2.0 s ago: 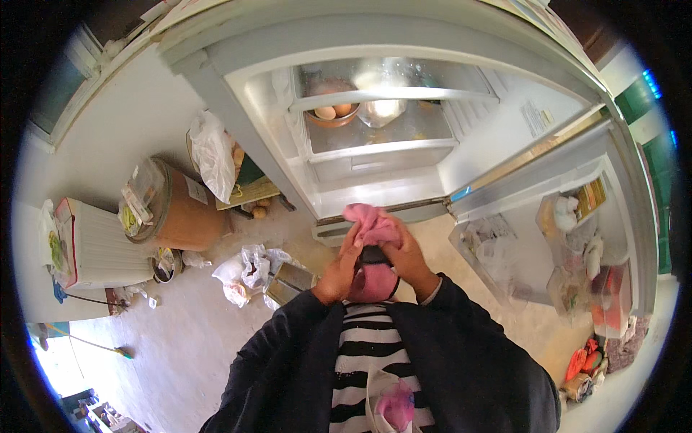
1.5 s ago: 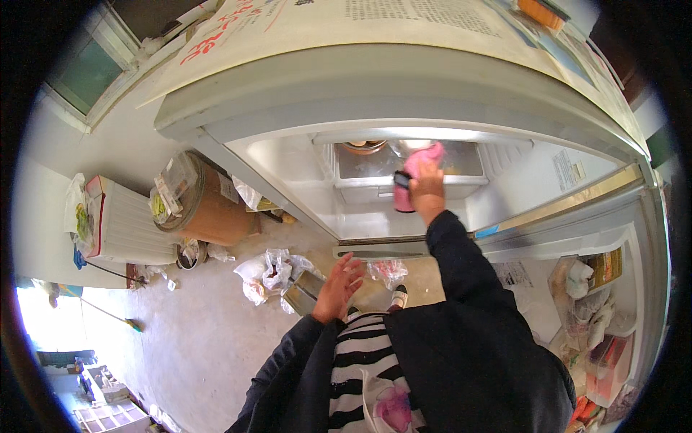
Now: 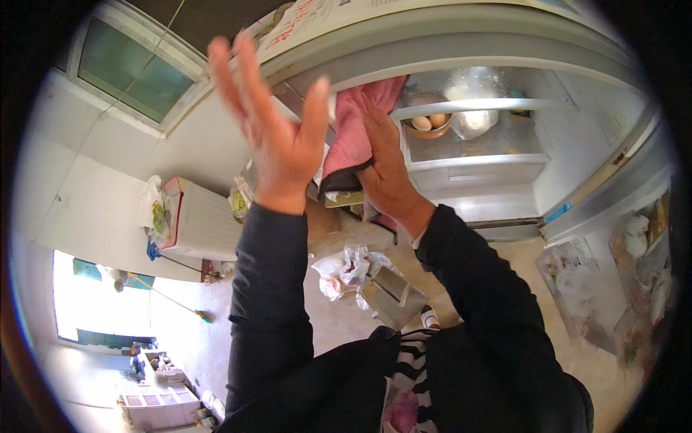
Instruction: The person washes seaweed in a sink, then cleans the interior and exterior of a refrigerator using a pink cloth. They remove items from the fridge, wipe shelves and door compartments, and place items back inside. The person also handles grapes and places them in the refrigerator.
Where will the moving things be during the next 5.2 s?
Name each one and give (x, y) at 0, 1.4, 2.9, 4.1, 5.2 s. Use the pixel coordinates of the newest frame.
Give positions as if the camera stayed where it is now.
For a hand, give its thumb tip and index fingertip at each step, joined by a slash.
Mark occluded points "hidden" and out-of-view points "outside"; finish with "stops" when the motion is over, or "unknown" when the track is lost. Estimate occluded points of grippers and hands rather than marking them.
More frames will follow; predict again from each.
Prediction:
pink cleaning cloth: (353, 132) (416, 205) (475, 210) (427, 270) (374, 300)
silver upper refrigerator door: (616, 265) (616, 265) (616, 265) (616, 265) (597, 288)
left hand: (315, 82)/(258, 44) (381, 177)/(398, 176) (435, 237)/(435, 214) (415, 277)/(420, 266) (362, 301)/(365, 291)
right hand: (360, 154)/(360, 109) (408, 216)/(411, 203) (487, 223)/(490, 206) unknown

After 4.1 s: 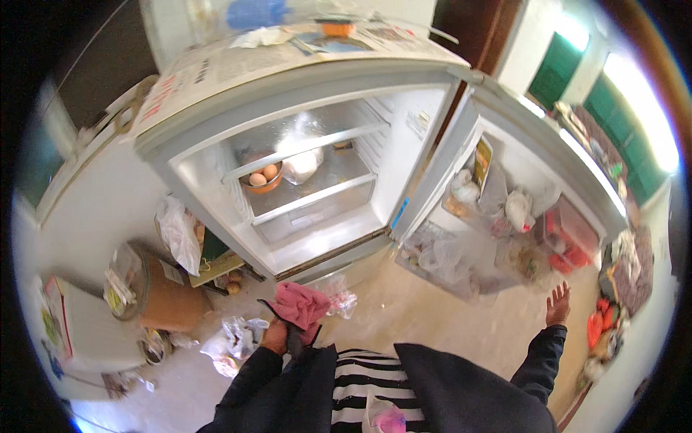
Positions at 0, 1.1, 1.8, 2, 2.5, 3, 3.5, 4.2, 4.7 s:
pink cleaning cloth: (299, 310) (265, 352) (226, 370) (235, 346) (429, 229) (340, 167) (450, 79) (462, 105) (316, 214)
silver upper refrigerator door: (514, 200) (457, 238) (320, 196) (325, 189) stops
left hand: (291, 319)/(292, 309) (255, 357)/(254, 348) (217, 372)/(216, 356) (272, 347)/(266, 317) (340, 250)/(352, 200) (276, 151)/(278, 105) (277, 152)/(267, 103) (269, 153)/(246, 108) (234, 149)/(254, 103)
right hand: (567, 288)/(560, 284) (469, 343)/(468, 328) (278, 242)/(276, 236) (278, 309)/(272, 277) (453, 233)/(473, 198) (286, 204)/(281, 183) (442, 78)/(457, 51) (437, 121)/(470, 101) (313, 231)/(292, 230)

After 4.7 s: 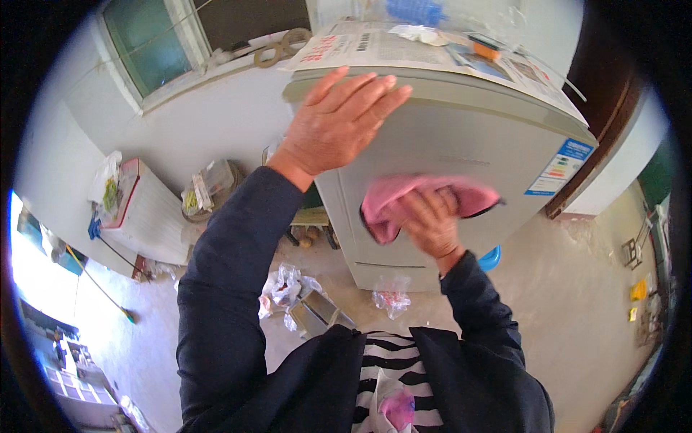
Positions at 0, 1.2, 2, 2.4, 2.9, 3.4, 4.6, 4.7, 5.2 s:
pink cleaning cloth: (416, 201) (372, 215) (371, 213) (340, 232) (281, 171) (322, 114) (343, 57) (342, 63) (342, 79)
left hand: (374, 116)/(403, 87) (383, 124)/(395, 99) unknown
right hand: (407, 215)/(391, 206) (356, 234)/(338, 227) (359, 235)/(336, 226) (337, 236)/(319, 230) (324, 174)/(308, 150) (343, 110)/(360, 81) (339, 129)/(389, 96) (333, 126)/(383, 95) (300, 157)/(309, 134)

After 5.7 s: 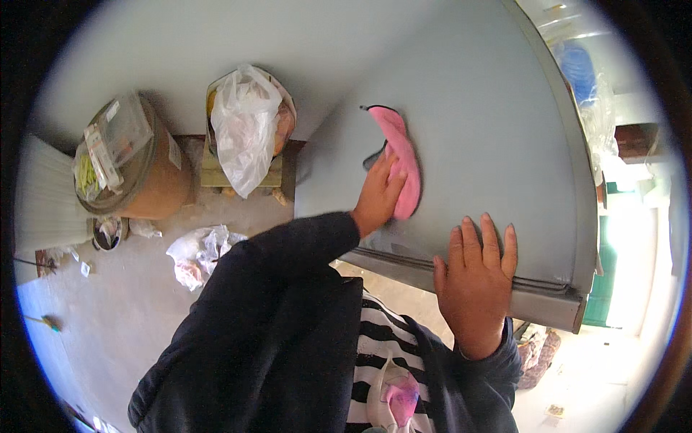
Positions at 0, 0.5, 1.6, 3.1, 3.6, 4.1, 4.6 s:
pink cleaning cloth: (398, 160) (400, 218) (336, 219) (559, 242) (573, 230) (564, 207) (554, 230)
left hand: (408, 180)/(405, 158) (396, 241)/(398, 219) (356, 264)/(354, 238) (562, 283)/(577, 275) (570, 254)/(576, 250) (570, 252)/(580, 252) (562, 249)/(571, 244)
right hand: (444, 263)/(460, 234) (442, 263)/(458, 240) (426, 348)/(432, 334) (546, 264)/(556, 243) (559, 253)/(572, 235) (555, 233)/(565, 207) (545, 249)/(556, 236)

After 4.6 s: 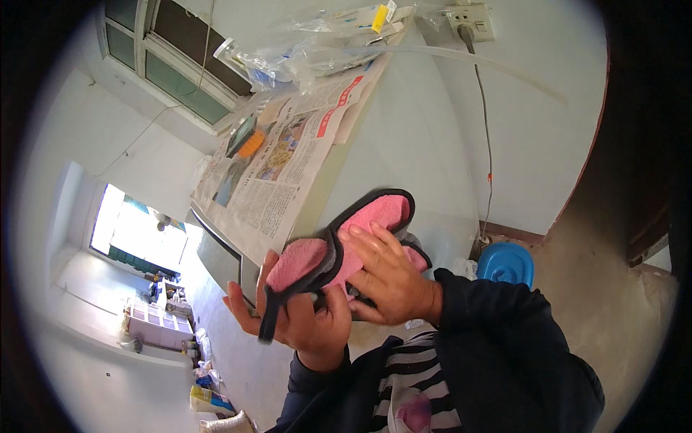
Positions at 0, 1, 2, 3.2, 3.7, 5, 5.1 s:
pink cleaning cloth: (344, 247) (433, 74) (468, 160) (428, 300) (312, 345) (262, 380) (253, 376)
left hand: (318, 276)/(309, 262) (314, 297)/(306, 291) (327, 313)/(290, 293) (339, 309)/(332, 278) (305, 377)/(306, 337) (270, 393)/(270, 382) (264, 392)/(264, 381)
right hand: (356, 292)/(345, 258) (427, 60)/(429, 45) (467, 144)/(468, 133) (430, 282)/(430, 271) (329, 365)/(310, 350) (280, 403)/(262, 385) (269, 397)/(254, 382)

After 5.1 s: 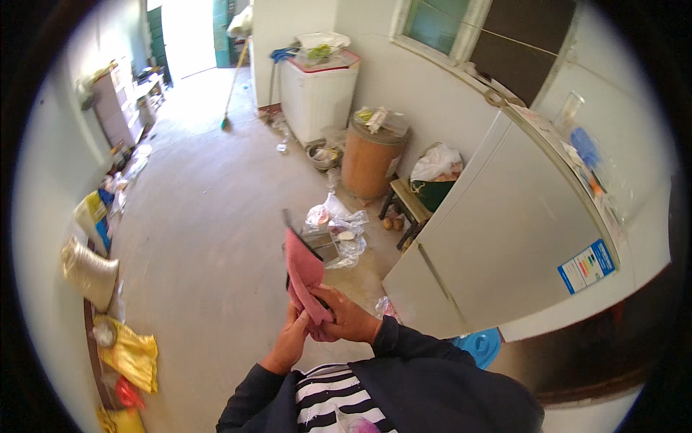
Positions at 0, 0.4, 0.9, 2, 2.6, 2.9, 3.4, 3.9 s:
pink cleaning cloth: (306, 276) (339, 266) (534, 100) hidden hidden hidden hidden hidden
left hand: (306, 309)/(303, 291) (314, 277)/(316, 260) (257, 250)/(261, 245) (157, 248)/(157, 247) (155, 204)/(156, 206) (166, 154)/(167, 154) (187, 135)/(186, 138) (272, 68)/(275, 72)
right hand: (319, 323)/(312, 286) (344, 278)/(344, 259) (538, 113)/(540, 110) (254, 167)/(256, 162) (187, 138)/(186, 139) (195, 120)/(194, 122) (231, 86)/(233, 84) (303, 69)/(307, 72)

